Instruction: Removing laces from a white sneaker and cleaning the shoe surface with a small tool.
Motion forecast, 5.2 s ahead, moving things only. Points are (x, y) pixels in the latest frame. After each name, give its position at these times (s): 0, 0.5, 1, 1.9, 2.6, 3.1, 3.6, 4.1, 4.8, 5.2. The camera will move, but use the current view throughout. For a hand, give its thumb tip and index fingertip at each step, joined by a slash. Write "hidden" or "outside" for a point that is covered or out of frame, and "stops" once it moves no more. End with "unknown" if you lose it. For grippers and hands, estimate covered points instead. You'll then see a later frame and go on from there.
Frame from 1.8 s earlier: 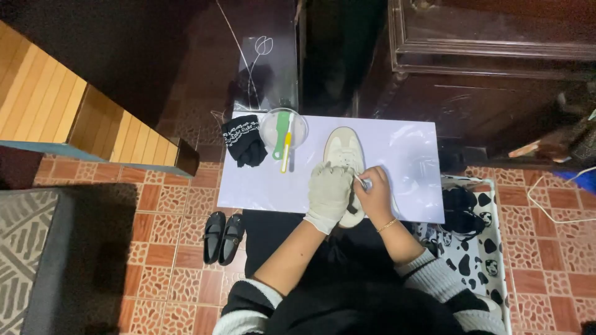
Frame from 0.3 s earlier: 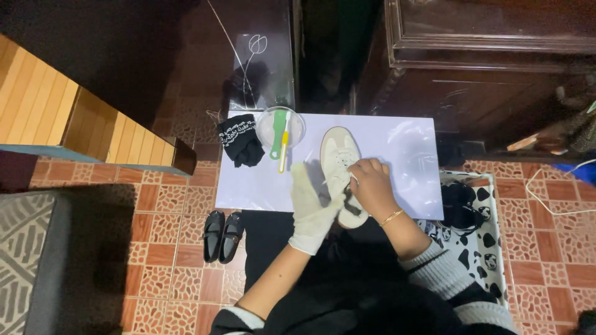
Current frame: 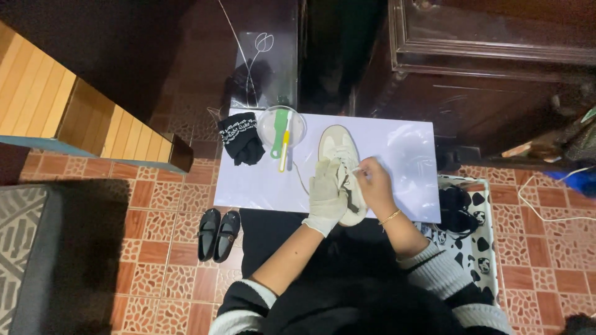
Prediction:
white shoelace: (350, 170) (365, 170) (372, 169) (354, 175) (353, 173) (352, 171) (356, 177) (328, 172) (344, 170) (332, 173)
left hand: (341, 188)/(335, 159) (339, 188)/(337, 163) (340, 191)/(336, 168) (349, 179)/(347, 166) (348, 174)/(344, 159) (347, 173)/(345, 177) (351, 176)/(353, 150) (306, 167)/(301, 156) (332, 174)/(331, 167) (305, 183)/(299, 171)
right hand: (359, 171)/(360, 167) (385, 159)/(383, 162) (414, 147)/(409, 158) (353, 183)/(357, 170) (358, 177)/(364, 176) (355, 179)/(361, 177) (354, 181)/(360, 177) (354, 178)/(360, 177) (354, 177)/(359, 177) (351, 179)/(356, 173)

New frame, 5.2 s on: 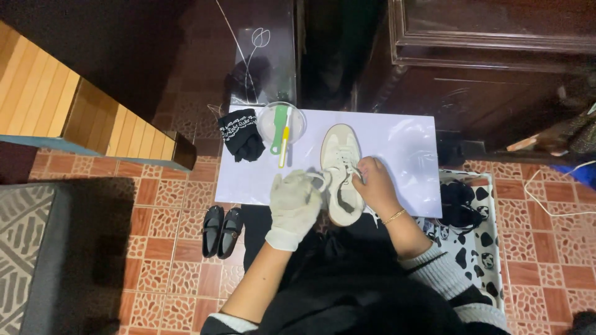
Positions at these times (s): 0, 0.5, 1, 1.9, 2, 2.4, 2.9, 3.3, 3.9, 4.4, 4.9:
white shoelace: (335, 169) (344, 164) (349, 170) (356, 167) (352, 167) (361, 165) (366, 167) (368, 169) (373, 166) (378, 164) (369, 172)
left hand: (308, 179)/(302, 167) (337, 188)/(332, 161) (337, 187)/(332, 165) (337, 182)/(329, 162) (339, 186)/(332, 161) (337, 192)/(334, 165) (340, 189)/(335, 163) (342, 188)/(334, 163) (345, 192)/(328, 162) (343, 196)/(337, 173) (340, 193)/(336, 171)
right hand: (354, 175)/(360, 169) (350, 178)/(348, 170) (348, 177)/(350, 173) (366, 163)/(366, 163) (358, 167)/(358, 157) (374, 156)/(374, 153) (368, 154)/(393, 157) (377, 150)/(384, 144) (387, 148)/(403, 152) (410, 131)/(427, 147) (394, 162)/(397, 144)

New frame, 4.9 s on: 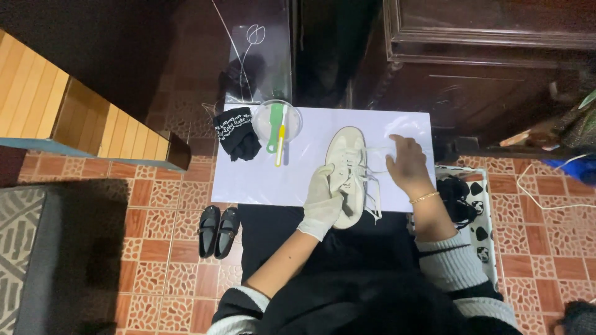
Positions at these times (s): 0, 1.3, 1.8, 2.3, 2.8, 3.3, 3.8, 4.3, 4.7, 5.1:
white sneaker: (346, 177) (340, 173) (339, 171) (339, 167) (344, 174) (361, 174) (356, 173) (356, 178) (354, 179) (363, 176)
white shoelace: (365, 167) (358, 163) (352, 167) (350, 159) (350, 158) (362, 156) (365, 159) (363, 162) (364, 166) (330, 164)
left hand: (336, 189)/(332, 168) (336, 173)/(335, 152) (345, 161)/(342, 155) (342, 161)/(339, 168) (335, 157)/(334, 161) (358, 169)/(353, 156) (361, 165)/(354, 171) (350, 161)/(357, 138) (367, 170)/(358, 160) (277, 148)/(273, 156)
right hand: (390, 157)/(392, 138) (373, 151)/(378, 142) (349, 174)/(354, 169) (359, 165)/(359, 165) (361, 166)/(362, 167) (374, 159)/(376, 164) (370, 163)/(373, 167) (369, 165)/(373, 171) (367, 168)/(368, 175) (379, 166)/(381, 171)

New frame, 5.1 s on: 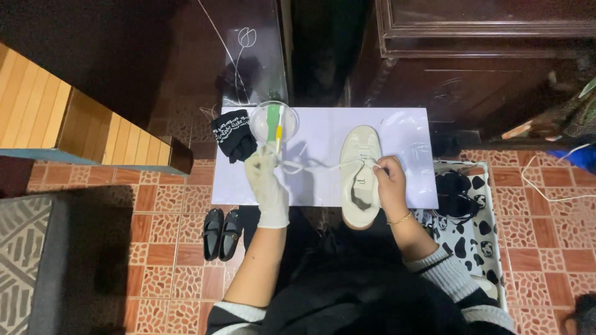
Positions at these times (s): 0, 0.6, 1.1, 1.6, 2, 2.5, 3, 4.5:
white sneaker: (360, 177) (362, 173) (357, 177) (354, 177) (352, 177) (355, 181) (351, 171) (341, 181)
white shoelace: (326, 166) (363, 163) (359, 166) (355, 167) (353, 162) (362, 170) (366, 166) (381, 163)
left hand: (273, 152)/(270, 159) (361, 186)/(354, 148) (347, 176)/(344, 158) (348, 176)/(344, 163) (345, 183)/(342, 163) (344, 191)/(346, 171) (338, 181)/(341, 171) (333, 190)/(331, 168)
right hand: (376, 166)/(379, 171) (368, 170)/(367, 164) (364, 171)/(357, 164) (362, 172)/(358, 169) (359, 170)/(361, 169) (366, 170)/(362, 171) (378, 167)/(383, 167) (454, 123)/(447, 129)

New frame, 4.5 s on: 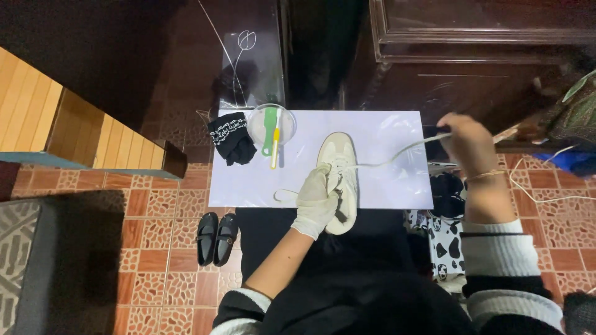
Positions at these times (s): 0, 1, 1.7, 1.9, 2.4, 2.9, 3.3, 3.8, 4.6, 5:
white shoelace: (377, 164) (336, 169) (344, 166) (350, 163) (357, 167) (372, 165) (378, 163) (355, 169) (358, 172) (349, 172)
left hand: (330, 191)/(328, 170) (331, 188)/(327, 169) (335, 190)/(333, 167) (332, 194)/(331, 170) (332, 192)/(330, 169) (331, 192)/(327, 170) (331, 191)/(328, 169) (335, 193)/(333, 171) (339, 195)/(339, 171) (349, 187)/(345, 172)
right hand: (447, 125)/(440, 131) (339, 174)/(339, 174) (350, 161)/(348, 155) (357, 150)/(359, 143) (369, 158)/(368, 152) (439, 121)/(407, 131) (439, 116)/(424, 125) (372, 166)/(363, 159) (365, 167)/(366, 154) (356, 183)/(358, 172)

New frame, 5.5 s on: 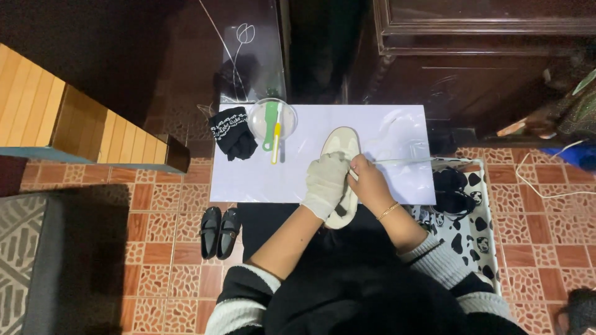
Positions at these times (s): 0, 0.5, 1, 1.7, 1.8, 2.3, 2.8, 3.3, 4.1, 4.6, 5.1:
white shoelace: (356, 163) (346, 167) (344, 167) (342, 168) (343, 166) (350, 166) (356, 164) (369, 159) (389, 157) (395, 164) (331, 160)
left hand: (352, 176)/(350, 173) (338, 171)/(335, 176) (342, 185)/(328, 162) (336, 185)/(330, 165) (338, 185)/(332, 163) (332, 189)/(333, 171) (332, 182)/(332, 165) (326, 185)/(323, 169) (327, 183)/(322, 167) (324, 185)/(325, 167) (329, 170)/(322, 166)
right hand: (350, 176)/(354, 167) (348, 173)/(353, 169) (345, 172)/(345, 167) (343, 171)/(341, 168) (346, 168)/(344, 167) (360, 165)/(356, 159) (370, 166)/(364, 153) (388, 142)/(391, 135) (436, 128)/(446, 128) (435, 166)/(442, 142) (333, 165)/(333, 166)

